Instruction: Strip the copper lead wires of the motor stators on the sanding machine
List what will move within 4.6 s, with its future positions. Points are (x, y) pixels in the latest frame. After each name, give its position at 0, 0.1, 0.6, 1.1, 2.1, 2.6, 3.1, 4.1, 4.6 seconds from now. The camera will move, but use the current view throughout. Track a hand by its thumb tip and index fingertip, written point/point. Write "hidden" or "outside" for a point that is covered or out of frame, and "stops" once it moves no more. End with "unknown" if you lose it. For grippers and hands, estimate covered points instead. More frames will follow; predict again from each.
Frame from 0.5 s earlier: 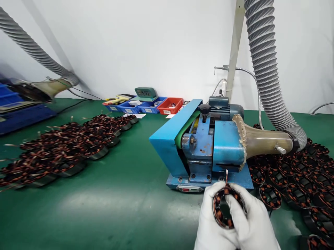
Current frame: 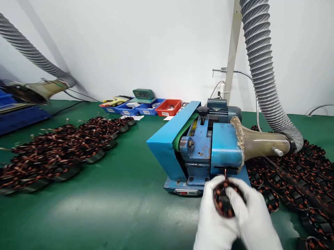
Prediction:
black stator with copper windings: (229, 199) (231, 221) (227, 188) (227, 200) (239, 237) outside outside (225, 188) (226, 190)
left hand: (226, 183)/(222, 186) (216, 188)/(221, 197) (219, 164)/(222, 174) (223, 183)/(221, 188) (241, 237)/(231, 214) (236, 225)/(232, 223) outside/(236, 246) (238, 194)/(221, 174) (234, 192)/(222, 178)
right hand: (233, 191)/(225, 186) (234, 207)/(229, 195) (231, 177)/(222, 176) (230, 192)/(222, 185) (237, 224)/(233, 205) (243, 238)/(230, 205) (277, 222)/(278, 245) (224, 176)/(217, 174) (228, 181)/(220, 177)

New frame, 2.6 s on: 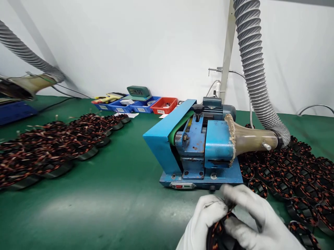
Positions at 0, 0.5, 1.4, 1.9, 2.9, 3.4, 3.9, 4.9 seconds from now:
black stator with copper windings: (224, 236) (226, 249) (216, 180) (218, 182) (227, 230) (198, 214) (213, 213) hidden
left hand: (225, 211)/(222, 210) (237, 233)/(225, 230) (228, 185)/(213, 168) (225, 184)/(214, 172) unknown
right hand: (230, 221)/(220, 192) (260, 205)/(260, 223) (216, 169)/(210, 168) (220, 174)/(212, 171) (240, 205)/(230, 205) (242, 199)/(238, 197) outside/(225, 203) (252, 169)/(247, 167)

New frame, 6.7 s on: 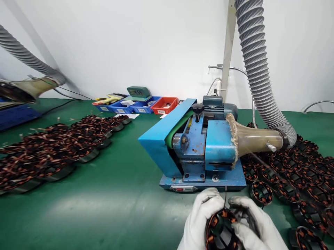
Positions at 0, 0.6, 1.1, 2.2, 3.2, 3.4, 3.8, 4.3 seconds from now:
black stator with copper windings: (224, 231) (220, 240) (228, 245) (223, 185) (226, 230) (229, 245) (223, 241) (220, 227)
left hand: (214, 206)/(216, 197) (225, 230)/(223, 208) (219, 212)/(226, 217) (217, 170)/(220, 174) (225, 217)/(220, 201) (223, 221)/(223, 208) (218, 213)/(225, 207) (236, 236)/(221, 198)

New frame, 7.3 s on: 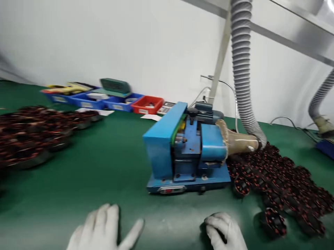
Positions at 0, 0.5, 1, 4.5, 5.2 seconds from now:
black stator with copper windings: (274, 222) (251, 224) (205, 234) (224, 210) (215, 194)
left hand: (97, 232)/(121, 214) (223, 249)/(221, 212) outside/(204, 207) (212, 196)/(213, 193) (207, 172)/(208, 178)

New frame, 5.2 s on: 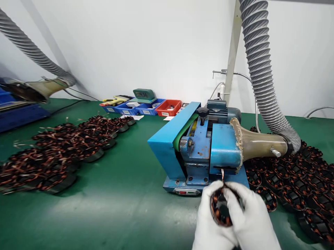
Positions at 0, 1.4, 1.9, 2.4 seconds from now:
black stator with copper windings: (226, 206) (226, 185) (228, 208) (231, 239)
left hand: (217, 179)/(219, 185) (244, 192)/(223, 172) unknown
right hand: (229, 189)/(220, 186) (230, 174)/(222, 176) unknown

